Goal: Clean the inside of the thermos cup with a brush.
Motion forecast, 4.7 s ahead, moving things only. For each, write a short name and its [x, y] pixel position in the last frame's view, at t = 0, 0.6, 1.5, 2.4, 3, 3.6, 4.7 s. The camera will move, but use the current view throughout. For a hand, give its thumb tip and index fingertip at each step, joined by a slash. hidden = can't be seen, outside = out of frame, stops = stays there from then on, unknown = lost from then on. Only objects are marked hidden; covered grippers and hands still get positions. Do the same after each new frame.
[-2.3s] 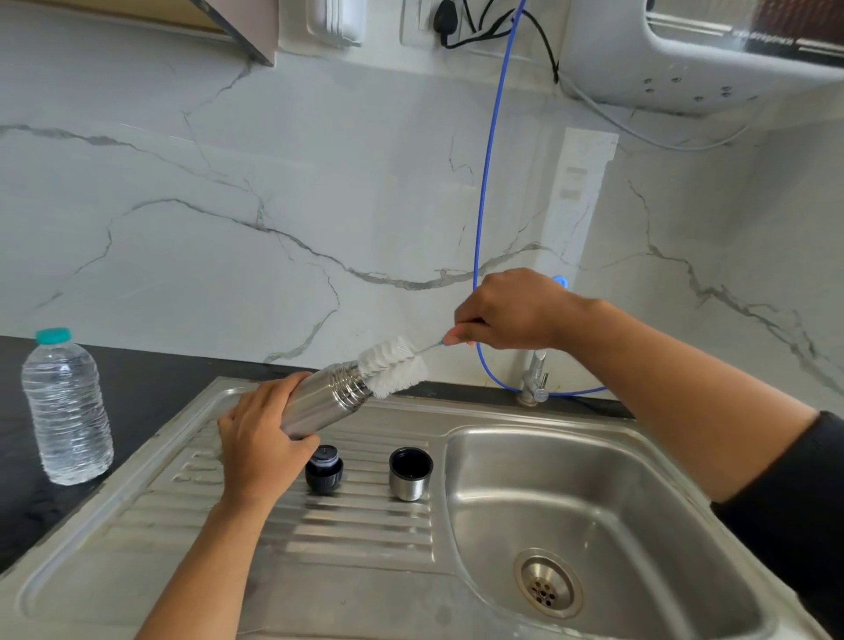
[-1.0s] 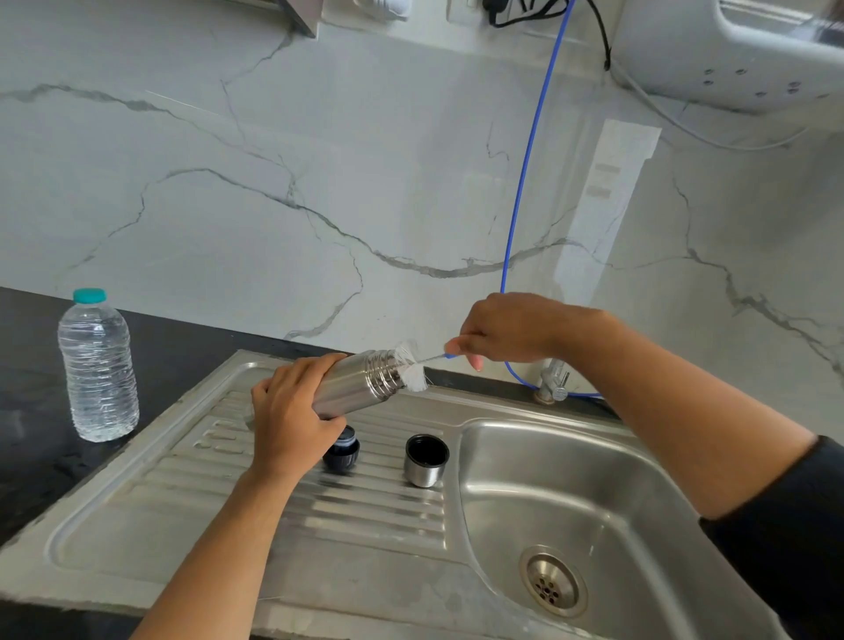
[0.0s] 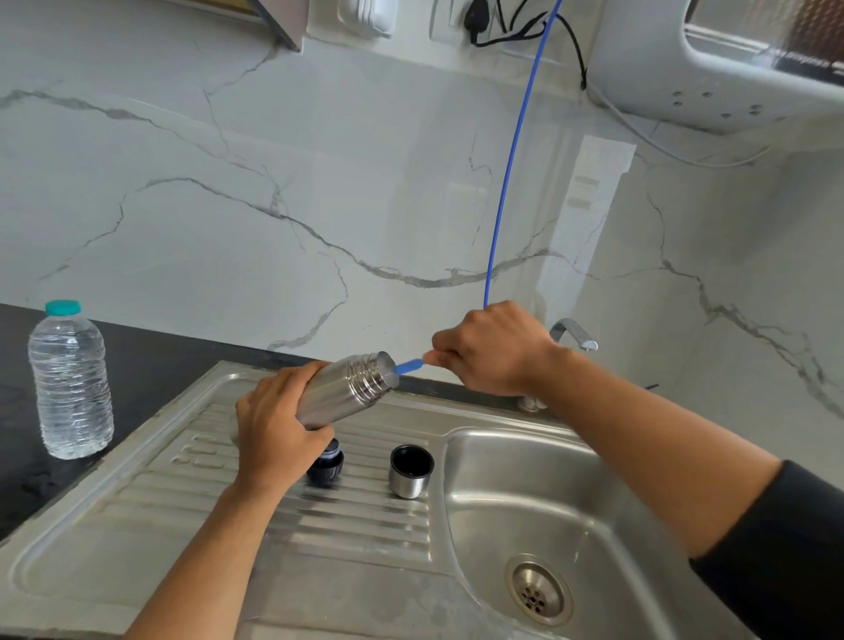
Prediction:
blue and white bottle brush: [405, 368] [422, 382] [419, 389] [415, 385] [411, 392] [411, 378] [416, 385]
right hand: [426, 349]/[457, 364] [429, 355]/[459, 380] [430, 379]/[459, 407] [423, 383]/[442, 397] [449, 377]/[470, 404] [435, 379]/[447, 379] [428, 377]/[450, 383]

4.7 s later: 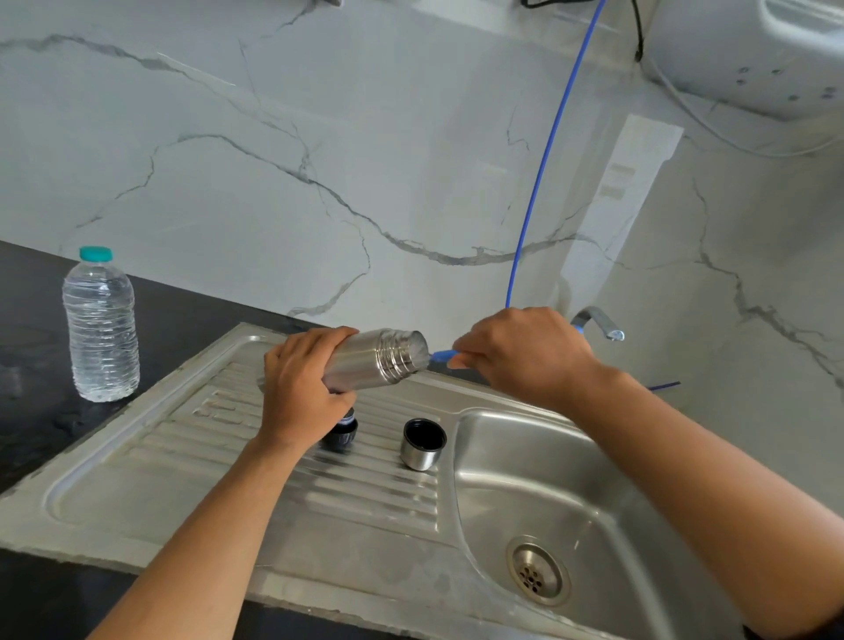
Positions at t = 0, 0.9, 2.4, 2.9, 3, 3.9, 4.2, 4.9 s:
left hand: [339, 391]/[347, 333] [342, 394]/[349, 335] [351, 398]/[363, 341] [345, 398]/[355, 342] [338, 393]/[347, 337] [350, 391]/[360, 338] [336, 389]/[346, 334] [349, 395]/[363, 340]
right hand: [451, 351]/[473, 359] [472, 343]/[486, 353] [439, 355]/[455, 363] [446, 355]/[463, 360] [475, 342]/[485, 351] [472, 339]/[495, 364] [461, 351]/[495, 387] [443, 360]/[468, 394]

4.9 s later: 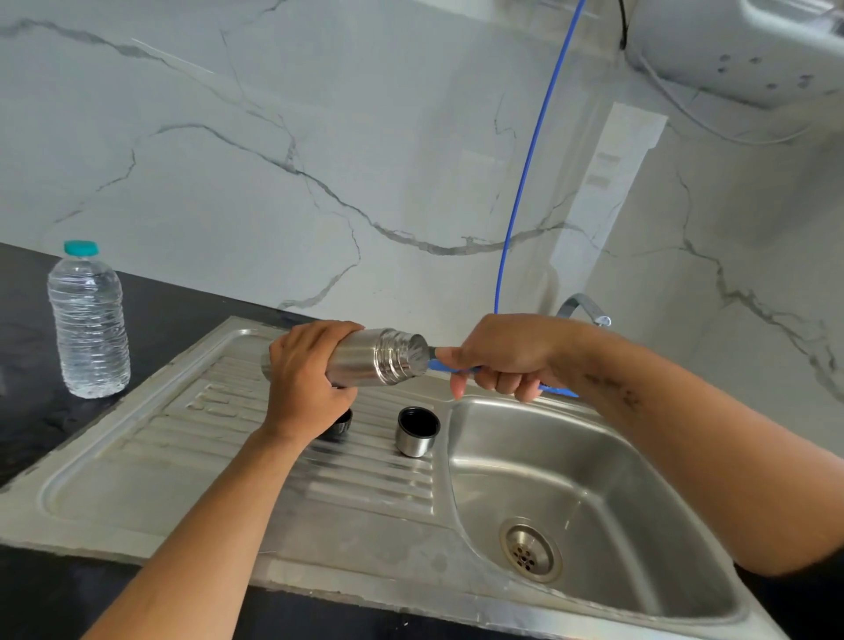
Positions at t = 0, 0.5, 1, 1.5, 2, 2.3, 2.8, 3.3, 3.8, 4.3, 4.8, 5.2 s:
stainless steel thermos bottle: [347, 359] [347, 357] [348, 362] [350, 361] [343, 359] [342, 357] [327, 353] [324, 354] [318, 355] [320, 357] [312, 356] [311, 356]
blue and white bottle brush: [433, 354] [432, 339] [427, 341] [434, 347] [432, 356] [428, 355] [451, 337] [466, 337] [467, 344] [481, 350] [474, 332] [506, 347]
left hand: [343, 385]/[355, 331] [344, 387]/[350, 328] [346, 392]/[354, 335] [348, 391]/[358, 335] [337, 385]/[349, 332] [335, 383]/[345, 330] [321, 381]/[329, 325] [315, 382]/[327, 327] [307, 385]/[320, 327] [308, 391]/[321, 331] [306, 393]/[317, 333] [304, 388]/[313, 329]
right hand: [435, 348]/[461, 380] [455, 336]/[477, 339] [440, 343]/[472, 344] [459, 356]/[483, 357] [437, 356]/[463, 376] [445, 346]/[465, 367] [494, 326]/[511, 356] [516, 324]/[524, 349] [511, 331]/[532, 360] [512, 342]/[546, 369] [505, 325]/[513, 337] [540, 352]/[565, 371]

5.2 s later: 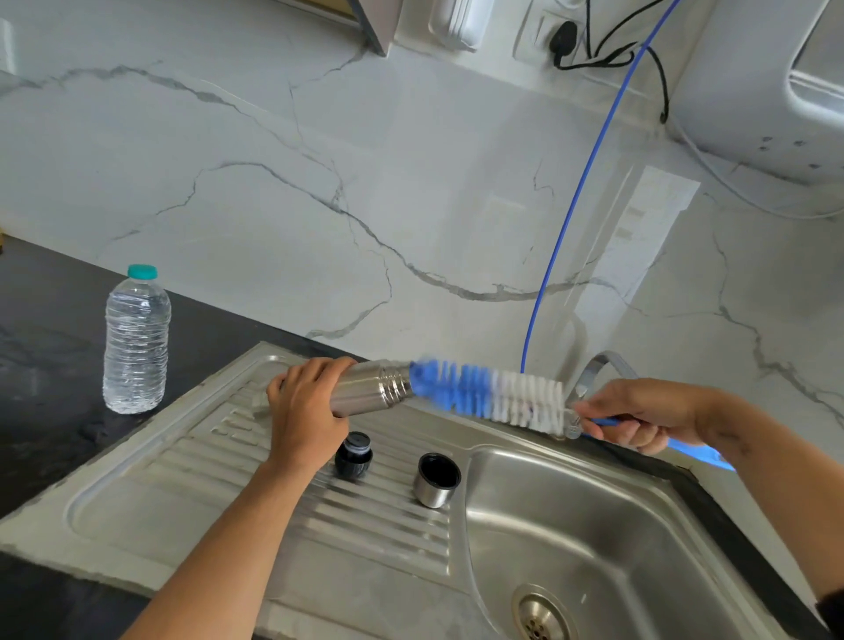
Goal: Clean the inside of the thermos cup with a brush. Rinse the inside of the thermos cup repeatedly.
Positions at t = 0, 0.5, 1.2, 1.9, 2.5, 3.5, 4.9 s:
stainless steel thermos bottle: [339, 392] [340, 381] [323, 367] [327, 358] [547, 421] [601, 525] [609, 511]
blue and white bottle brush: [538, 404] [519, 400] [390, 391] stops
left hand: [328, 424]/[344, 365] [338, 417]/[336, 357] [339, 400]/[318, 341] [340, 392]/[319, 335] [554, 479]/[516, 384] [517, 633]/[494, 618] [518, 639]/[496, 622]
right hand: [573, 413]/[599, 435] [557, 416]/[561, 444] [421, 399]/[423, 410] [415, 356]/[412, 356] [511, 417]/[546, 409] [575, 547]/[571, 488] [576, 542]/[556, 490]

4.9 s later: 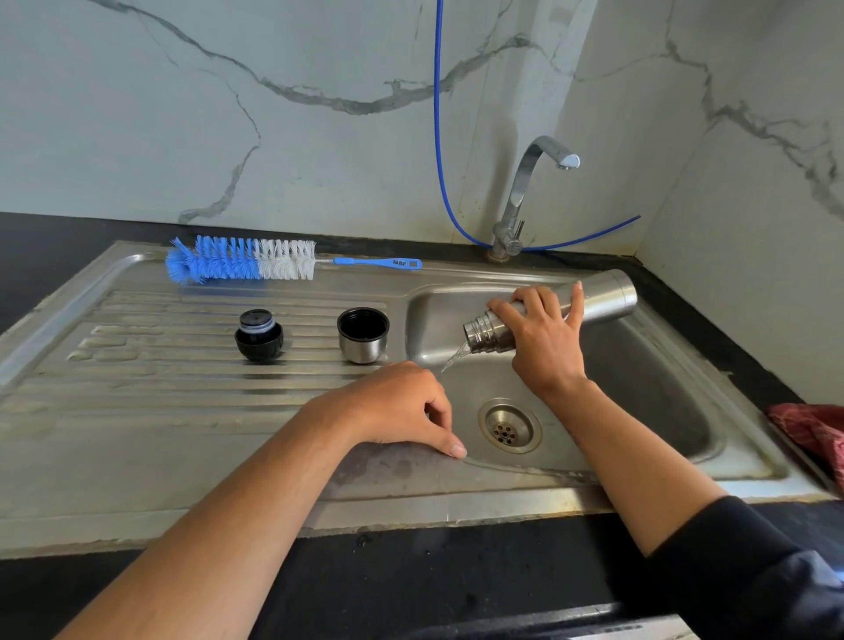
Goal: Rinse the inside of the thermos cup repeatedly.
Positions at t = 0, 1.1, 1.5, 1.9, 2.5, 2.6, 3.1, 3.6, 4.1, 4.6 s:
stainless steel thermos bottle: [554, 313] [526, 314] [524, 316] [519, 312] [526, 321] [528, 318] [523, 314] stops
chrome faucet lever: [516, 236] [516, 236] [516, 236] [516, 236] [512, 224] [515, 226] [494, 245] stops
left hand: [468, 454]/[447, 445] [470, 453]/[446, 443] [469, 454]/[446, 446] [474, 405]/[464, 392] [519, 222]/[518, 213] [530, 218]/[529, 210] [491, 243]/[488, 239] [486, 246]/[485, 246] stops
right hand: [525, 351]/[499, 308] [508, 355]/[475, 319] [506, 361]/[467, 327] [504, 340]/[511, 291] [508, 305]/[532, 285] [510, 302]/[535, 282] [502, 297]/[527, 283] stops

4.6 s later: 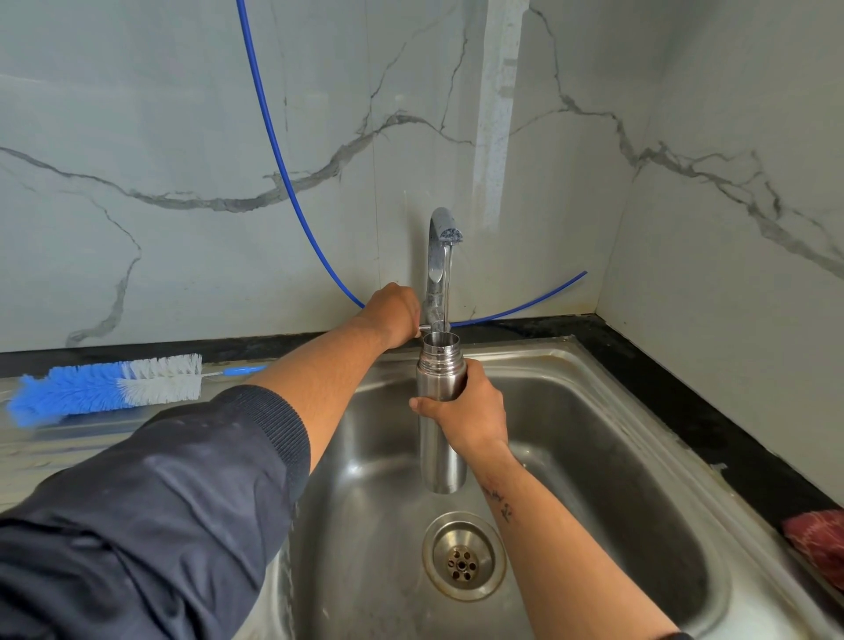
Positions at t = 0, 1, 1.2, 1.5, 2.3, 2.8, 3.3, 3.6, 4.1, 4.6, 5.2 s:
stainless steel thermos bottle: [442, 414] [443, 414] [443, 415] [445, 414] [446, 417] [445, 417] [445, 427] [422, 441] [409, 450] [403, 459] [406, 425]
chrome faucet lever: [425, 329] [424, 328] [424, 328] [425, 328] [428, 320] [440, 315] stops
left hand: [409, 332]/[410, 331] [413, 333]/[412, 333] [413, 334]/[412, 333] [416, 335]/[415, 334] [420, 314]/[419, 313] [441, 301]/[441, 301] [415, 351]/[416, 364] [383, 560]/[362, 575] [371, 548]/[352, 559] [372, 544]/[352, 553] [372, 540]/[351, 552]
right hand: [413, 404]/[446, 375] [412, 404]/[448, 373] [415, 404]/[448, 373] [416, 403]/[450, 373] [416, 405]/[449, 375] [417, 404]/[449, 376] [414, 413]/[454, 383] [396, 419]/[441, 387] [383, 433]/[426, 395] [376, 443]/[417, 400] [376, 433]/[418, 393]

